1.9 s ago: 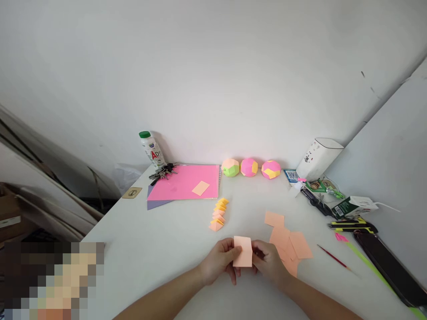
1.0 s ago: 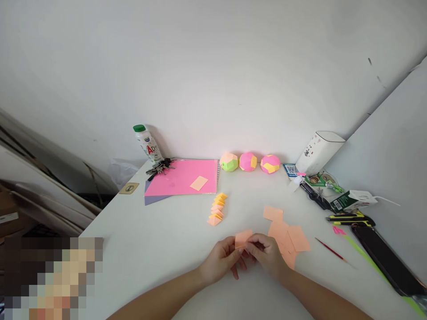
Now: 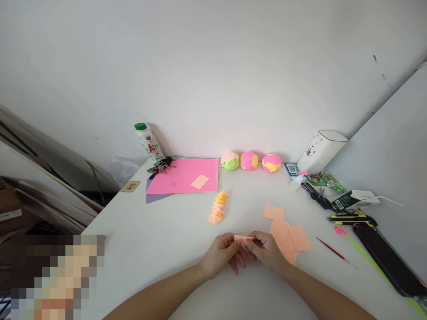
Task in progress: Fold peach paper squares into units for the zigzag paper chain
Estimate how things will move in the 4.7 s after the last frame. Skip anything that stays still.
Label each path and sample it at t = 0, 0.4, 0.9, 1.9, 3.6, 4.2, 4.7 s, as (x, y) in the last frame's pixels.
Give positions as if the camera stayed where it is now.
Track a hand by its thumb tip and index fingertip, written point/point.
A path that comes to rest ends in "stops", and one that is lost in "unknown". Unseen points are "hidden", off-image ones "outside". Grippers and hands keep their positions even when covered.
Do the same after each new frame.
left hand: (245, 238)/(247, 247) (245, 239)/(244, 249) (245, 239)/(242, 250) (246, 243)/(244, 251) (245, 241)/(241, 250) (241, 234)/(239, 242) (240, 236)/(237, 242)

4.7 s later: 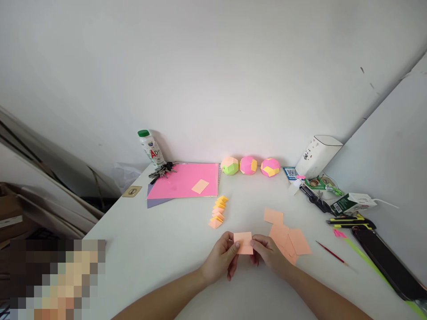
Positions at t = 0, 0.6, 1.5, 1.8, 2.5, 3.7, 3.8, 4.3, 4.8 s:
left hand: (240, 239)/(237, 245) (239, 238)/(238, 245) (239, 237)/(242, 246) (244, 243)/(244, 249) (242, 259)/(242, 252) (246, 247)/(244, 251) (247, 246)/(242, 252) (246, 247)/(240, 251) (244, 243)/(244, 247)
right hand: (250, 240)/(255, 256) (247, 246)/(250, 260) (246, 246)/(245, 260) (245, 254)/(246, 253) (249, 251)/(245, 241) (247, 247)/(247, 253) (247, 247)/(248, 253) (248, 244)/(252, 245) (247, 243)/(249, 253)

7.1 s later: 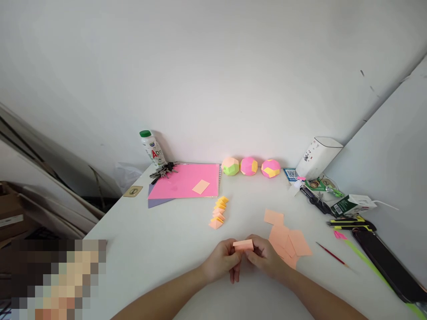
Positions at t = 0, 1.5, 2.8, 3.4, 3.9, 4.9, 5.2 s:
left hand: (244, 255)/(243, 254) (246, 253)/(244, 253) (243, 251)/(249, 239) (243, 249)/(244, 239) (242, 254)/(249, 241) (243, 254)/(250, 242) (244, 252)/(253, 246)
right hand: (246, 250)/(244, 251) (248, 244)/(253, 252) (248, 247)/(255, 254) (249, 246)/(251, 250) (249, 248)/(253, 255) (249, 248)/(254, 256) (249, 247)/(254, 252)

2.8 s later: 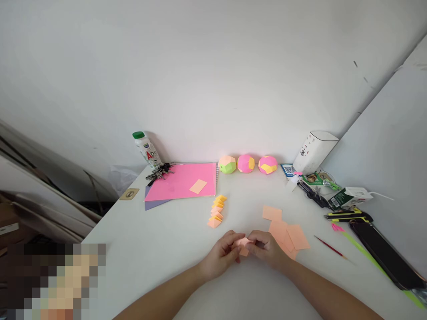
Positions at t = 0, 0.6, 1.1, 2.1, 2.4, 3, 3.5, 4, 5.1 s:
left hand: (242, 248)/(248, 236) (242, 246)/(242, 236) (241, 251)/(247, 238) (242, 251)/(248, 238) (242, 249)/(252, 242) (245, 248)/(253, 244) (246, 247)/(252, 256) (246, 248)/(254, 251) (247, 252)/(251, 255)
right hand: (247, 244)/(254, 251) (248, 243)/(250, 246) (248, 244)/(252, 251) (248, 244)/(253, 252) (247, 244)/(253, 249) (248, 242)/(249, 243) stops

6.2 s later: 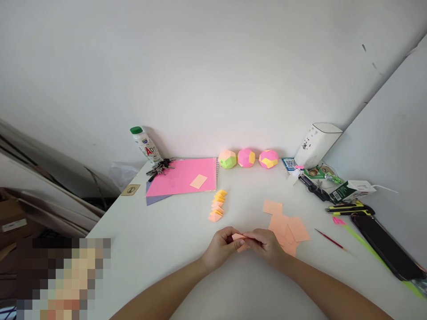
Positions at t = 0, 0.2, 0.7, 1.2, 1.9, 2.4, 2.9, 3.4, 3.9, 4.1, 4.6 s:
peach paper square: (241, 241) (241, 241) (242, 244) stops
left hand: (245, 239)/(243, 241) (245, 238)/(241, 240) (244, 238)/(239, 240) (244, 240)/(239, 242) (243, 238)/(237, 241) (241, 234)/(237, 236) (239, 233)/(234, 238) (235, 227)/(233, 232) (242, 240)/(237, 243) stops
right hand: (247, 239)/(240, 236) (247, 239)/(239, 237) (247, 240)/(238, 239) (245, 240)/(243, 248) (246, 241)/(254, 252) (247, 239)/(248, 248) (247, 239)/(249, 249) (247, 239)/(252, 249) (247, 243)/(253, 251) (249, 242)/(251, 250) (247, 241)/(247, 243)

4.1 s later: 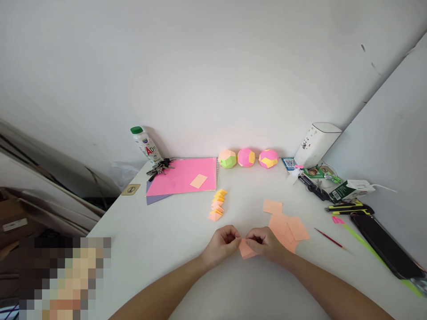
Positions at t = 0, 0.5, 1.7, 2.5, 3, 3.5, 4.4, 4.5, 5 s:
peach paper square: (246, 248) (244, 245) (244, 234) stops
left hand: (243, 239)/(237, 241) (243, 236)/(236, 241) (236, 226)/(233, 228) (237, 236)/(241, 227) (240, 238)/(242, 222) (239, 236)/(245, 227) (242, 238)/(248, 239) (241, 238)/(249, 237) (242, 240)/(246, 248)
right hand: (249, 241)/(251, 249) (247, 240)/(247, 241) (250, 229)/(244, 228) (246, 237)/(243, 226) (246, 237)/(251, 241) (247, 235)/(253, 239) (248, 235)/(250, 233) (249, 234)/(248, 233) (248, 234)/(249, 238)

